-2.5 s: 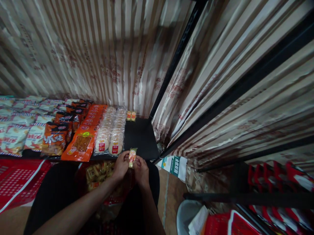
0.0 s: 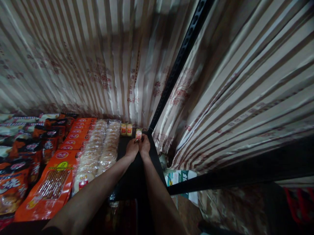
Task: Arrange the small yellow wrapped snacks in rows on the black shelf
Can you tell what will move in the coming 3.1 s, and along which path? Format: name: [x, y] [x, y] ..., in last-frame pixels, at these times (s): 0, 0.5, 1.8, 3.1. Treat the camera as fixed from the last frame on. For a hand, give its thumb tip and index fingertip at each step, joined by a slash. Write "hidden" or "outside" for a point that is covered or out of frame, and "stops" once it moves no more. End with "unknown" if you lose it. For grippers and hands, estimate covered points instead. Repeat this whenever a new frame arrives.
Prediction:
small yellow wrapped snack: [139, 135] [137, 131] [135, 130] [133, 134]
left hand: [138, 141]/[140, 141] [133, 140]/[135, 135] [136, 139]/[136, 135] [135, 178]/[137, 174]
right hand: [141, 140]/[140, 135] [139, 135]/[139, 130] [138, 134]/[139, 129] [139, 169]/[137, 163]

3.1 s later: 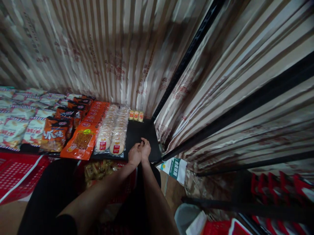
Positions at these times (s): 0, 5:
left hand: [140, 146]/[141, 145] [115, 180]/[116, 179]
right hand: [143, 143]/[141, 139] [119, 182]/[120, 176]

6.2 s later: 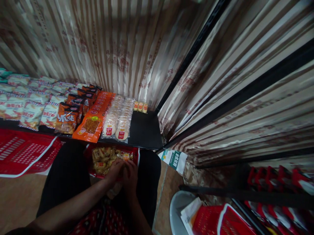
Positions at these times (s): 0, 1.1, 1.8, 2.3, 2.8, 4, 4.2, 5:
small yellow wrapped snack: [126, 157] [136, 149] [140, 140] [145, 135] [147, 129] [152, 117] [152, 115] [153, 109]
left hand: [126, 162]/[126, 165] [133, 153]/[134, 152] [139, 145]/[137, 143] [141, 139]/[142, 137] [143, 135]/[145, 131] [150, 123]/[150, 119] [150, 122]/[150, 118] [152, 116]/[153, 114]
right hand: [127, 168]/[125, 162] [137, 156]/[138, 151] [142, 146]/[142, 142] [146, 140]/[145, 137] [148, 134]/[147, 132] [151, 124]/[152, 120] [150, 123]/[152, 119] [152, 116]/[154, 112]

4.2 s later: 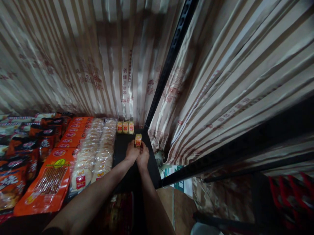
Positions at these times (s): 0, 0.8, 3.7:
small yellow wrapped snack: [138, 140] [139, 130] [135, 131]
left hand: [138, 148]/[138, 141] [140, 138]/[141, 134] [143, 170]/[145, 163]
right hand: [139, 148]/[140, 141] [140, 138]/[141, 132] [135, 168]/[132, 162]

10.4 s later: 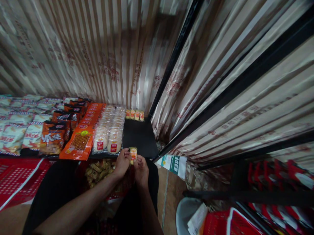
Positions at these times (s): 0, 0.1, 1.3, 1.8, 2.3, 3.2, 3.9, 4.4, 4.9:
small yellow wrapped snack: [133, 155] [134, 154] [143, 137] [145, 129] [148, 124] [148, 117] stops
left hand: [130, 155]/[130, 150] [130, 154]/[131, 150] [139, 139]/[141, 135] [143, 133]/[146, 130] [147, 128]/[149, 127] [147, 126]/[151, 123] [147, 124]/[149, 122] stops
right hand: [135, 159]/[135, 156] [136, 158]/[136, 155] [142, 140]/[144, 137] unknown

